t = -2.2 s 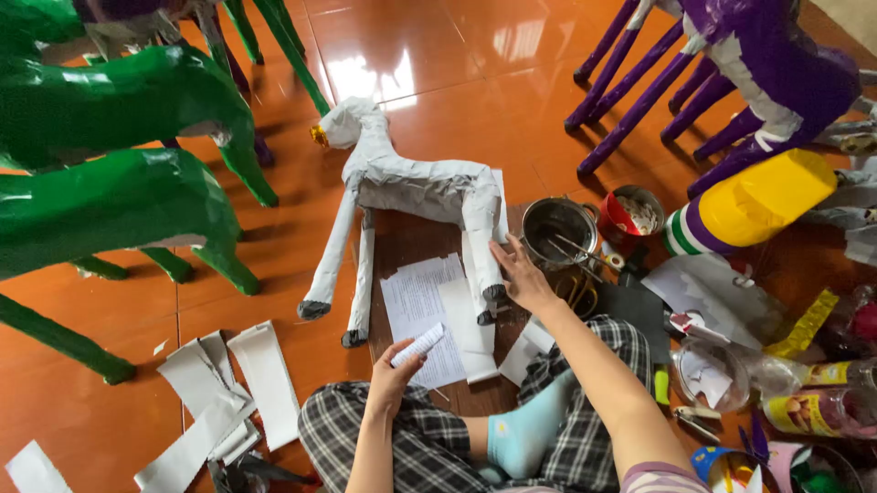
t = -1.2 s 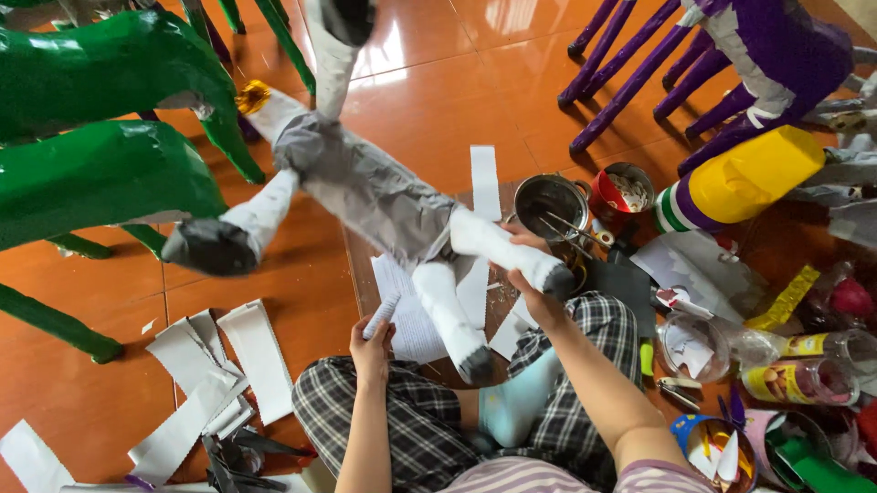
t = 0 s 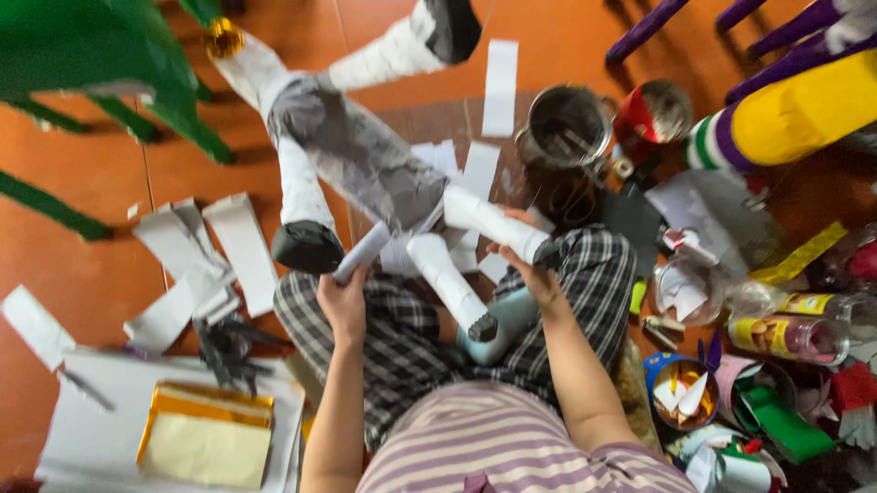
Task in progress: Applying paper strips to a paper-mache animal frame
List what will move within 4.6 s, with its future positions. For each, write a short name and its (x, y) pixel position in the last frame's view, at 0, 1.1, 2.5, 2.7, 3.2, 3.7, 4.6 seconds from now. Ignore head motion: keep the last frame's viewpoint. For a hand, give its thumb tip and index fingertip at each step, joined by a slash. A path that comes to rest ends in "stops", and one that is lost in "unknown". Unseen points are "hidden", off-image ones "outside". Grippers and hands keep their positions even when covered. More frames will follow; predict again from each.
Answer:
white paper-mache horse: (363, 157) (367, 162) (360, 161) (360, 162) (360, 168) (421, 196) (416, 222)
small white paper strip: (362, 252) (443, 236) hidden hidden hidden hidden hidden
left hand: (363, 265)/(350, 263) (445, 236)/(440, 240) (431, 197)/(431, 208) (436, 221)/(439, 217) (282, 165)/(266, 149) (410, 257)/(401, 234) (228, 209)/(198, 211)
right hand: (496, 245)/(504, 208) (494, 248)/(503, 219) (491, 251)/(500, 221) (489, 251)/(498, 222) (494, 248)/(502, 220) (618, 178)/(617, 160) (598, 198)/(585, 160)

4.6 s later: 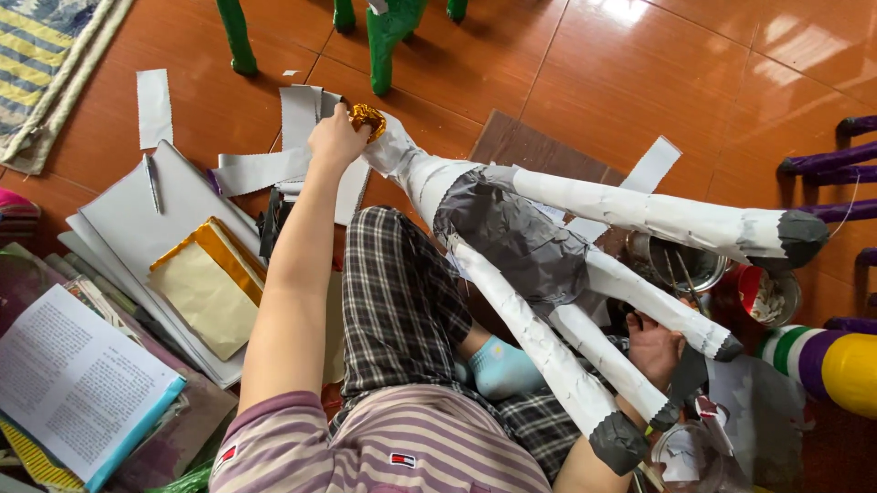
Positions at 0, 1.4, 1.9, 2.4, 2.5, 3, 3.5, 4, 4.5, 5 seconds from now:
left hand: (369, 129)/(345, 114) (380, 116)/(381, 114) (377, 117)/(376, 119) (368, 115)/(368, 117) (369, 118)/(369, 120) (360, 120)/(361, 118) (364, 123)/(372, 94) (356, 128)/(351, 107) (357, 132)/(351, 110) (347, 122)/(333, 108)
right hand: (679, 334)/(686, 294) (691, 340)/(684, 342) (697, 338)/(686, 342) (698, 338)/(691, 343) (698, 337)/(690, 342) (682, 337)/(683, 302) (680, 335)/(683, 301) (692, 336)/(680, 339) (688, 337)/(678, 315) (673, 327)/(674, 300)

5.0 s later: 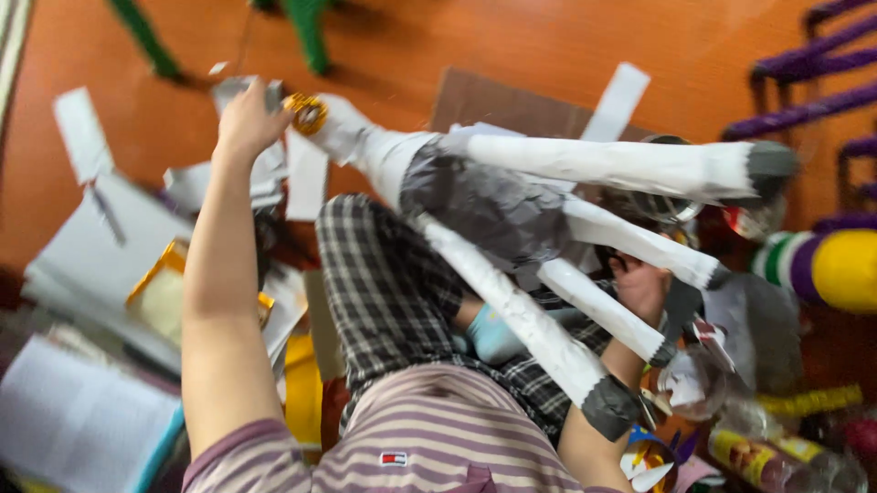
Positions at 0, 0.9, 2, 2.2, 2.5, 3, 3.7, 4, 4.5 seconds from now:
white paper-mache horse: (486, 205) (474, 207) (510, 211) (510, 209) (510, 209) (505, 207) (477, 206) (479, 205) (487, 201)
left hand: (287, 112)/(268, 99) (301, 115)/(293, 84) (308, 110)/(306, 103) (311, 103)/(311, 101) (310, 103)/(311, 104) (314, 82)/(318, 66) (281, 96)/(281, 75) (292, 108)/(296, 83) (379, 193)/(392, 171)
right hand: (665, 262)/(663, 234) (669, 271)/(668, 231) (680, 275)/(675, 282) (681, 272)/(676, 281) (680, 269)/(672, 277) (673, 265)/(666, 262) (665, 267)/(662, 230) (665, 267)/(652, 230) (650, 254)/(654, 231)

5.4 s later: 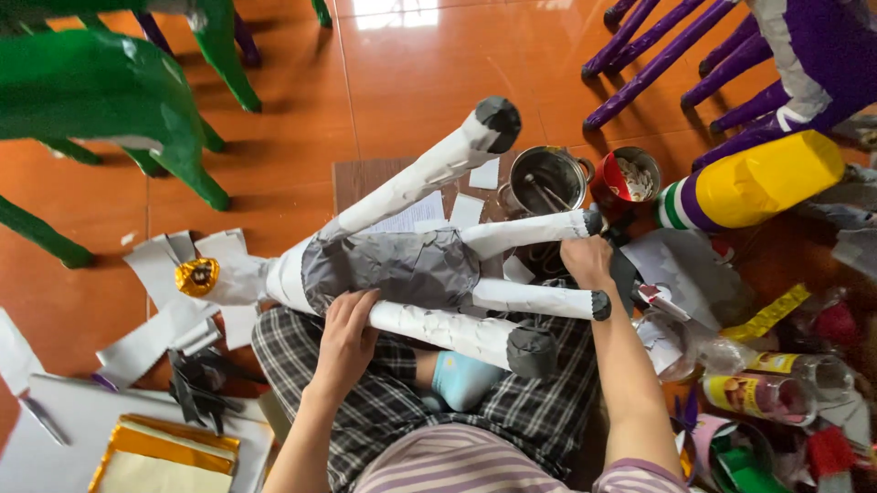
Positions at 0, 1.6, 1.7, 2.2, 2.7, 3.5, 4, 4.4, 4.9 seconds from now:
white paper-mache horse: (392, 271) (290, 310) (283, 311) (298, 305) (322, 295) (348, 277) (369, 269) (319, 284) (306, 285)
wooden glue swab stick: (559, 208) (402, 202) (344, 221) (250, 257) (257, 260) (318, 171) (462, 224) (587, 270) (580, 262)
left hand: (378, 316)/(378, 289) (317, 317)/(311, 299) (285, 317)/(276, 301) (207, 304)/(199, 250) (223, 294)/(223, 243) (251, 266)/(211, 253) (248, 310)/(250, 289) (258, 310)/(264, 302) (269, 313)/(254, 287)
right hand: (564, 242)/(576, 253) (390, 227)/(360, 226) (343, 230)/(329, 241) (230, 254)/(237, 254) (240, 252)/(249, 251) (306, 217)/(294, 208) (578, 236)/(561, 206) (531, 286)/(512, 282) (525, 284)/(507, 285)

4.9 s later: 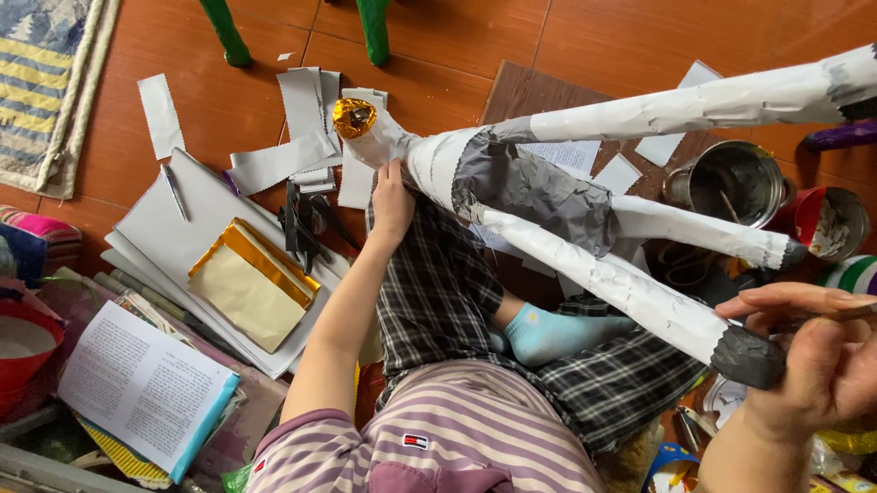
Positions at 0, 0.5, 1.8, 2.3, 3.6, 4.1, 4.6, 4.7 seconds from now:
white paper-mache horse: (532, 192) (525, 197) (570, 232) (565, 229) (512, 211) stops
wooden glue swab stick: (843, 314) (866, 313) outside outside hidden (806, 322) (796, 321) (797, 320)
left hand: (400, 190)/(398, 159) (382, 144)/(389, 148) (348, 117)/(348, 126) (355, 106)/(360, 96) (342, 118)/(330, 92) (345, 113)/(339, 83) (351, 114)/(348, 84) (347, 101)/(340, 72)
right hand: (831, 319)/(756, 299) (825, 317)/(768, 307) (803, 354)/(801, 324) (815, 340)/(812, 310) (799, 324)/(744, 309) (795, 327)/(784, 307) (793, 325)/(775, 304) (785, 323)/(734, 311)

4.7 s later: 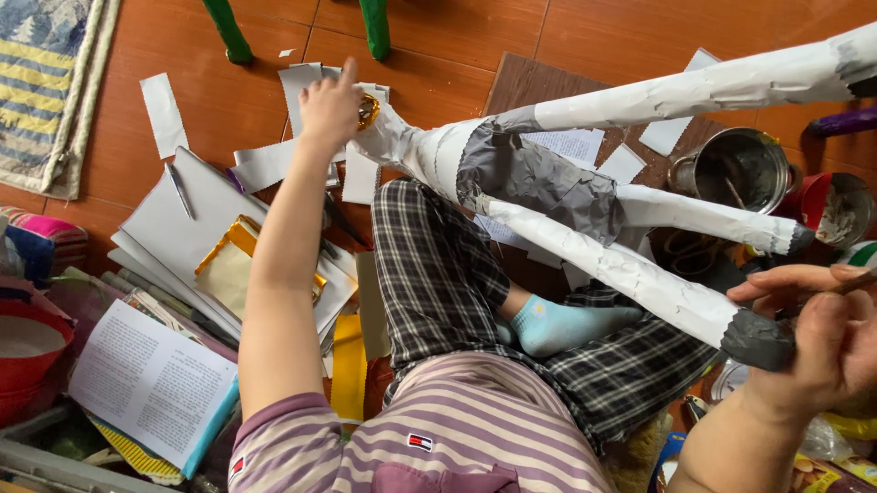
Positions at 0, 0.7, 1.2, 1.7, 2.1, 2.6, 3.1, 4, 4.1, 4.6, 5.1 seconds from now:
white paper-mache horse: (539, 186) (542, 186) (603, 207) (566, 194) (573, 191) (656, 172) outside (605, 3) stops
wooden glue swab stick: (850, 285) outside (817, 159) (758, 223) (755, 218) (752, 214) stops
left hand: (358, 87)/(350, 58) (362, 112)/(356, 121) (531, 258)/(562, 196) (541, 244)/(569, 217) (558, 239)/(578, 225) (623, 175)/(656, 170) (462, 169)/(456, 143) (464, 144)/(466, 137) (447, 123)/(448, 116) (377, 38)/(369, 26) (323, 202)/(306, 191)
right hand: (828, 293)/(769, 285) (821, 294)/(837, 278) (852, 298)/(856, 275) (819, 262)/(805, 255) (759, 267)/(734, 298) (641, 359)/(613, 351) (566, 132)/(575, 142) (538, 220)/(538, 224) (526, 237)/(522, 251) (523, 232)/(524, 256) (524, 241)/(525, 253)

